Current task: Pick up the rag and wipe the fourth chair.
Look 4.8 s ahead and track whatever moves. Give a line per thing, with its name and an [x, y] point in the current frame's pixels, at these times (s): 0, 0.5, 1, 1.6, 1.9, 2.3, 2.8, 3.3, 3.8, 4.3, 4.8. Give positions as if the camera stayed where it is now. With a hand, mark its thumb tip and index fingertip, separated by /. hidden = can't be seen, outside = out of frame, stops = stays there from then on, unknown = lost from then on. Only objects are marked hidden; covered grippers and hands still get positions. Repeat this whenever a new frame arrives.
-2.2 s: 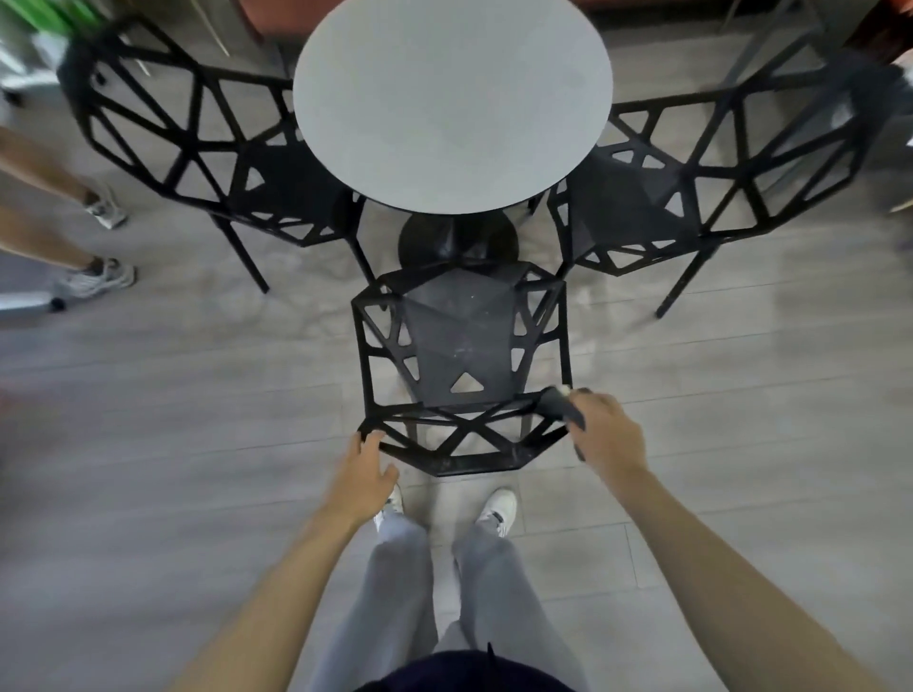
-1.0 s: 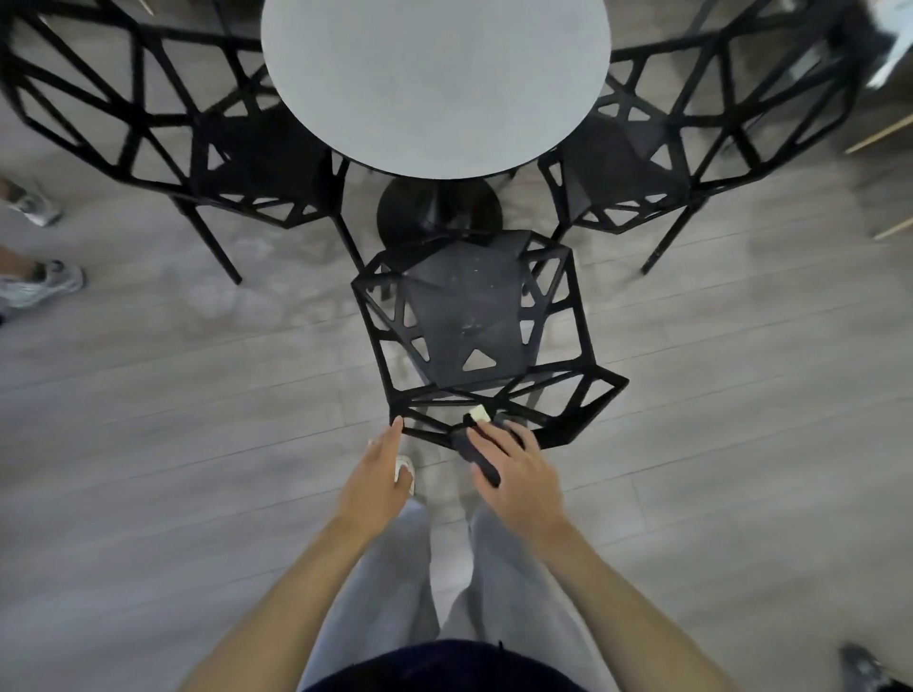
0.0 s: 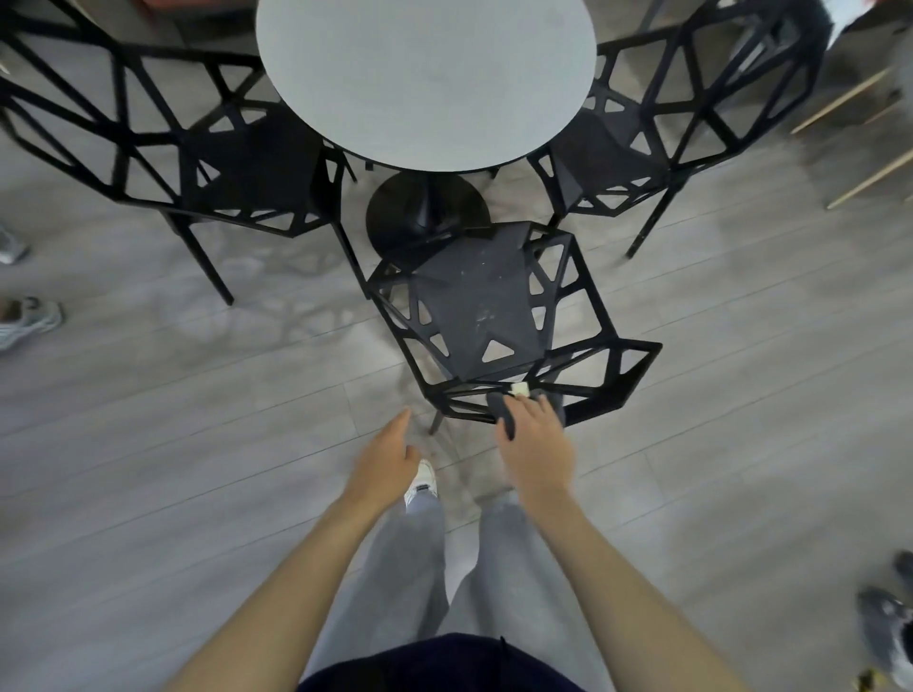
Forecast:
dark gray rag: [514, 411] [564, 411] [429, 401] [498, 417] [433, 406] [498, 399] [445, 394] [567, 406] [549, 401] [525, 383] [503, 387]
left hand: [406, 445]/[402, 407] [400, 436]/[400, 404] [397, 429]/[391, 393] [418, 407]/[422, 409] [409, 401]/[425, 390] [432, 390]/[414, 388] [433, 389]/[442, 375] [435, 387]/[444, 380] [436, 388]/[443, 382] [436, 390]/[449, 394] [436, 391]/[449, 389]
right hand: [502, 421]/[507, 403] [563, 428]/[557, 402] [427, 408]/[431, 409] [490, 407]/[473, 400] [426, 395]/[422, 405] [469, 400]/[464, 404] [441, 387]/[442, 395] [556, 403]/[529, 400] [543, 402]/[516, 401] [519, 375]/[510, 379] [500, 381]/[487, 382]

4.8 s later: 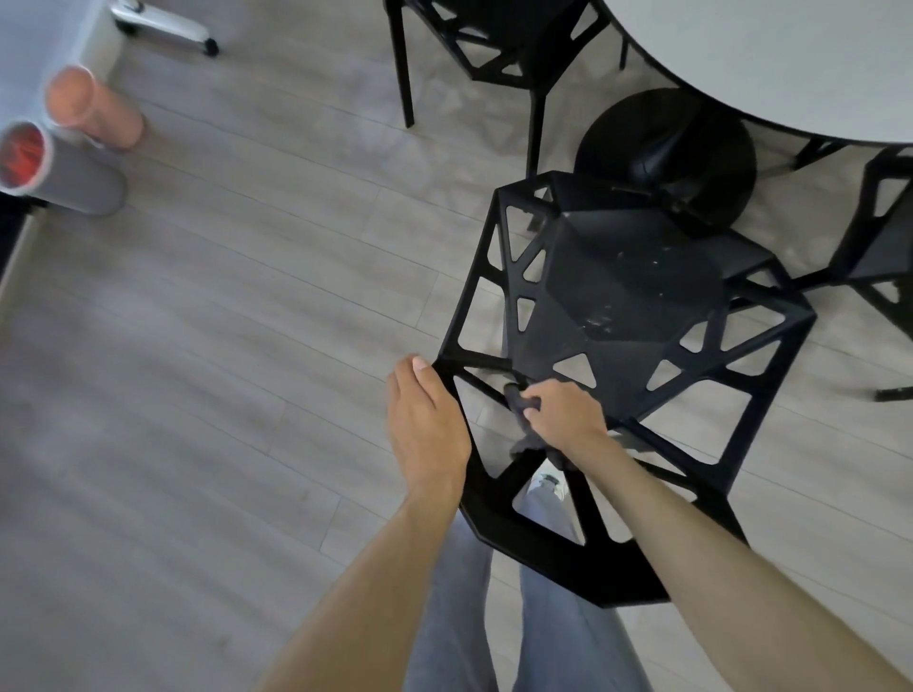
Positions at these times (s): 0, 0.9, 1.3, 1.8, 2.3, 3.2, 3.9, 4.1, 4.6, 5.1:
dark gray rag: [528, 418] [571, 473] [567, 475] [580, 523] [615, 599] [681, 564] [736, 620] [730, 621] [659, 487] [694, 495]
left hand: [414, 365]/[438, 375] [419, 365]/[432, 376] [421, 365]/[431, 374] [425, 362]/[432, 367] [480, 398]/[459, 348] [603, 480]/[589, 463] [608, 478]/[590, 467] [606, 478]/[590, 468] [599, 472]/[579, 470] [605, 475]/[573, 463]
right hand: [529, 409]/[518, 396] [573, 462]/[545, 458] [577, 460]/[561, 449] [589, 507]/[565, 491] [639, 585]/[613, 545] [675, 555]/[645, 544] [746, 603]/[693, 569] [748, 595]/[702, 561] [678, 477]/[649, 466] [709, 480]/[681, 478]

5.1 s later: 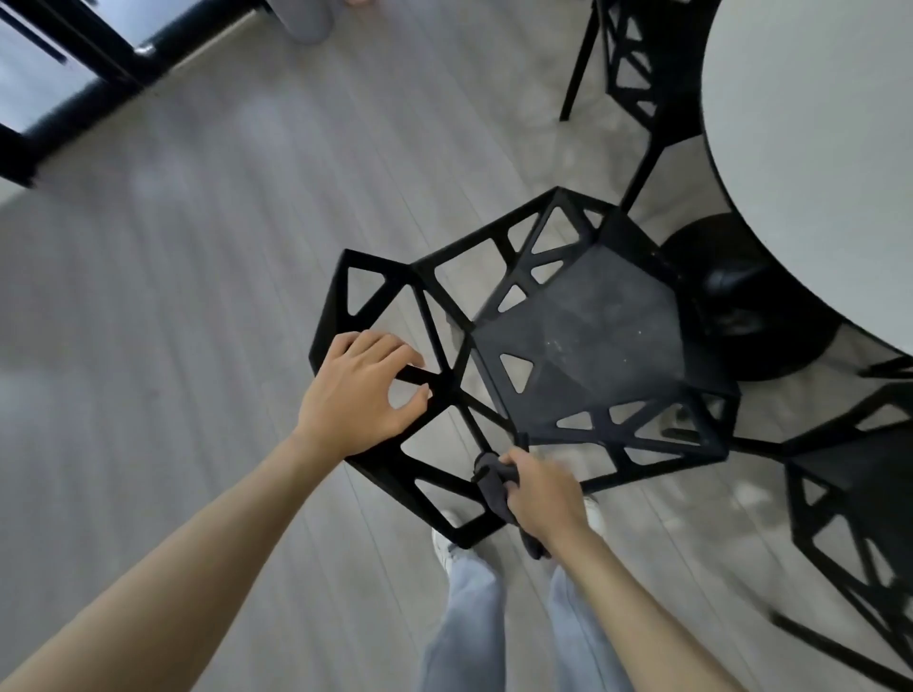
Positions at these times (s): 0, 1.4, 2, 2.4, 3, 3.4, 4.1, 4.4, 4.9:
dark gray rag: [498, 485] [517, 502] [489, 418] [442, 369] [421, 306] [440, 347] [436, 304] [440, 308] [463, 352]
left hand: [423, 385]/[415, 369] [418, 378]/[411, 371] [369, 311]/[383, 300] [369, 269]/[361, 244] [366, 266]/[353, 236] stops
right hand: [517, 483]/[501, 469] [517, 491]/[502, 473] [502, 408]/[496, 399] [442, 360]/[450, 356] [427, 292]/[424, 289] [444, 340]/[442, 332] [444, 291]/[441, 288] [449, 298]/[443, 295] [467, 346]/[464, 343]

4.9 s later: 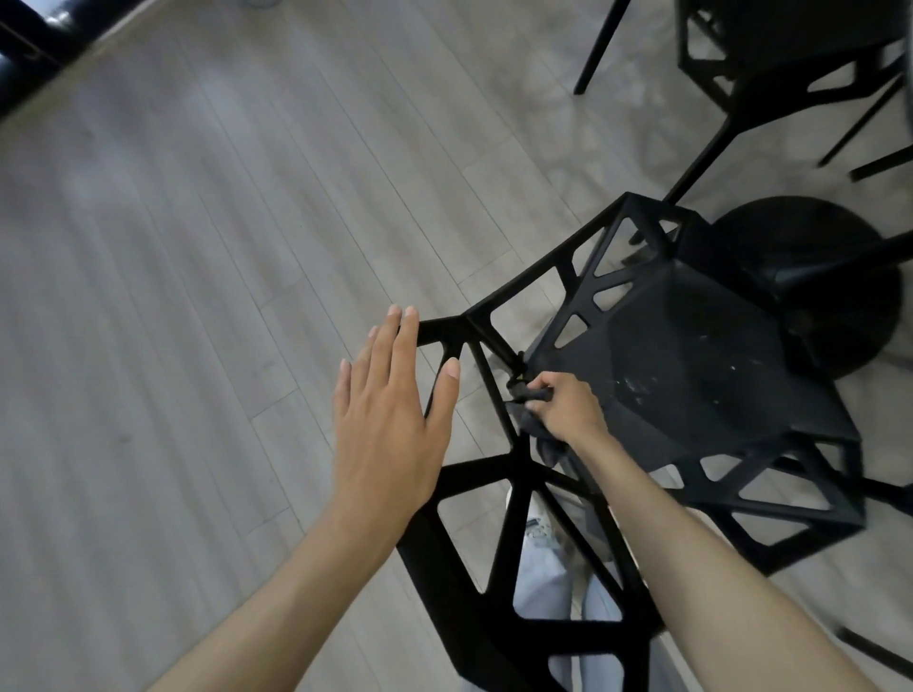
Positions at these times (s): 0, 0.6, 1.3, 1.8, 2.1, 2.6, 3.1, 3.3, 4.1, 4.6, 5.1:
dark gray rag: [529, 411] [528, 396] [572, 486] [585, 485] [576, 486] [620, 536] [647, 607] [673, 655] [647, 576] [612, 516] [668, 641]
left hand: [448, 362]/[410, 307] [448, 362]/[410, 307] [449, 360]/[408, 306] [449, 360]/[408, 306] [452, 360]/[408, 305] [457, 365]/[419, 312] [592, 564]/[565, 532] [575, 593]/[565, 568] [605, 635]/[567, 604] [607, 632]/[567, 607] [607, 636]/[570, 613]
right hand: [532, 402]/[529, 400] [536, 385]/[530, 383] [568, 480]/[563, 467] [583, 478]/[572, 465] [572, 479]/[561, 467] [608, 527]/[597, 514] [657, 602]/[653, 591] [676, 650]/[672, 648] [637, 577]/[627, 563] [614, 506]/[603, 501] [646, 617]/[640, 603]

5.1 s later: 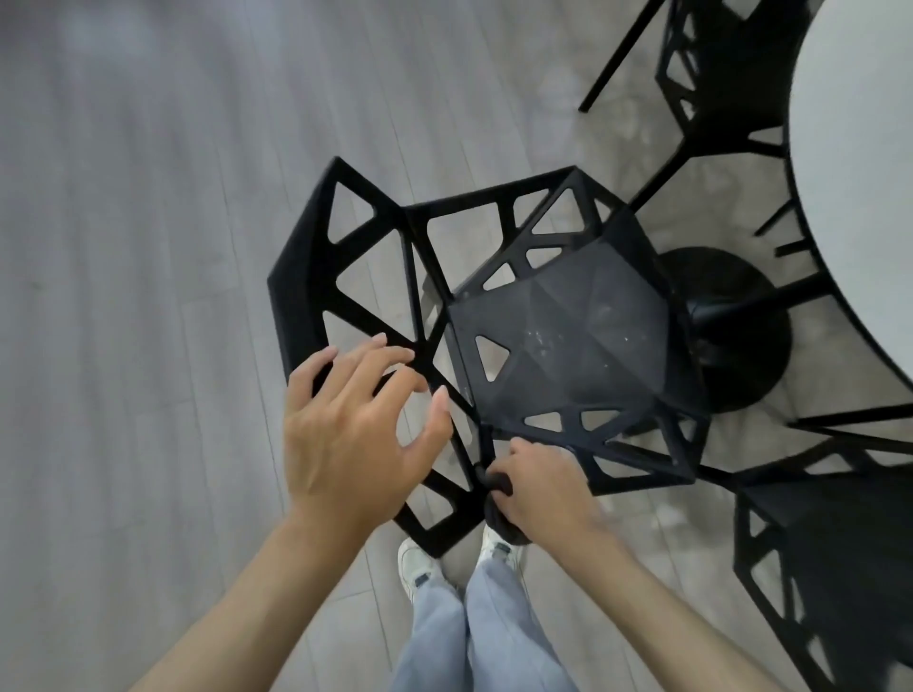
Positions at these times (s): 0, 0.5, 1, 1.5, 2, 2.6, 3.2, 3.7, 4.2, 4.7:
dark gray rag: [499, 507] [486, 427] [582, 447] [517, 480] [496, 453] [479, 442] [504, 476] [442, 458] [408, 453] [494, 475]
black geometric lattice chair: [514, 352] [514, 352] [514, 352] [514, 352] [514, 352] [514, 352] [514, 352] [514, 352] [514, 352] [468, 333]
left hand: [434, 381]/[415, 391] [420, 378]/[414, 391] [381, 349]/[381, 363] [312, 279]/[302, 281] [322, 293]/[319, 276] [325, 296]/[318, 295] [331, 299]/[319, 299] [329, 300]/[314, 306] [336, 304]/[319, 313] [322, 296]/[314, 308]
right hand: [487, 482]/[487, 475] [499, 417]/[490, 410] [586, 433]/[574, 426] [521, 459]/[512, 452] [505, 447]/[506, 437] [489, 441]/[491, 429] [512, 470]/[513, 460] [449, 459]/[455, 447] [414, 454]/[422, 437] [501, 469]/[505, 459]

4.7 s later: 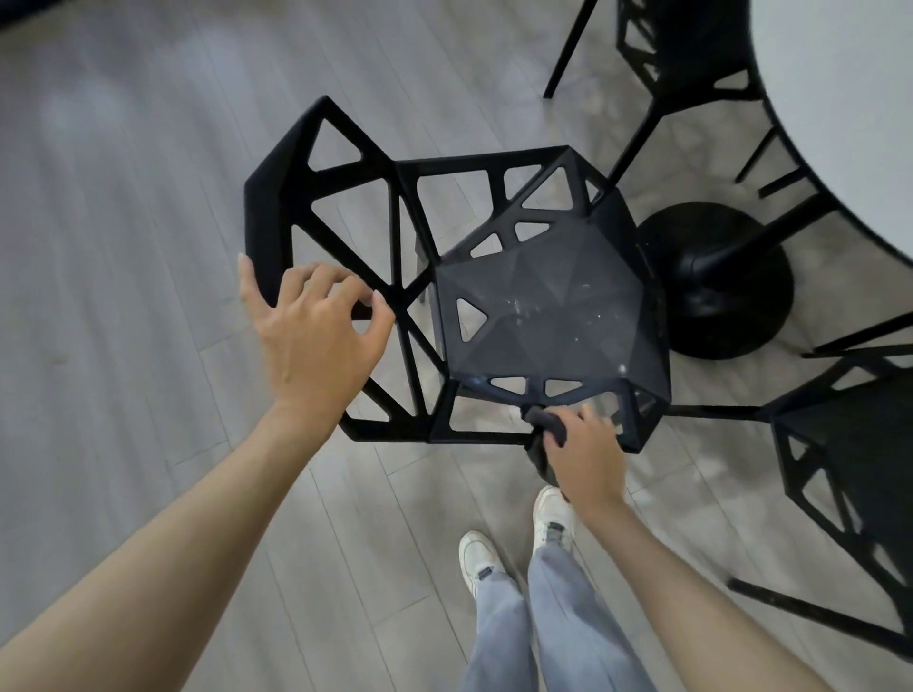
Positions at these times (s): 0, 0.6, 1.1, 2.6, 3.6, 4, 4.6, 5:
dark gray rag: [544, 439] [503, 463] [431, 475] [383, 368] [388, 361] [404, 388] [417, 435] [459, 427]
black geometric lattice chair: [491, 314] [414, 297] [344, 312] [401, 326] [431, 399] [434, 386] [438, 396] [449, 430]
left hand: [369, 287]/[359, 303] [308, 246]/[295, 229] [254, 263]/[267, 242] [336, 349]/[339, 342] [335, 332]/[339, 338] [323, 314]/[321, 316] [327, 322]/[329, 334] [327, 339]/[337, 359]
right hand: [549, 433]/[551, 423] [506, 445]/[509, 441] [436, 459]/[438, 443] [382, 367]/[378, 354] [387, 354]/[379, 345] [399, 383]/[397, 380] [410, 434]/[402, 427] [458, 423]/[448, 413]

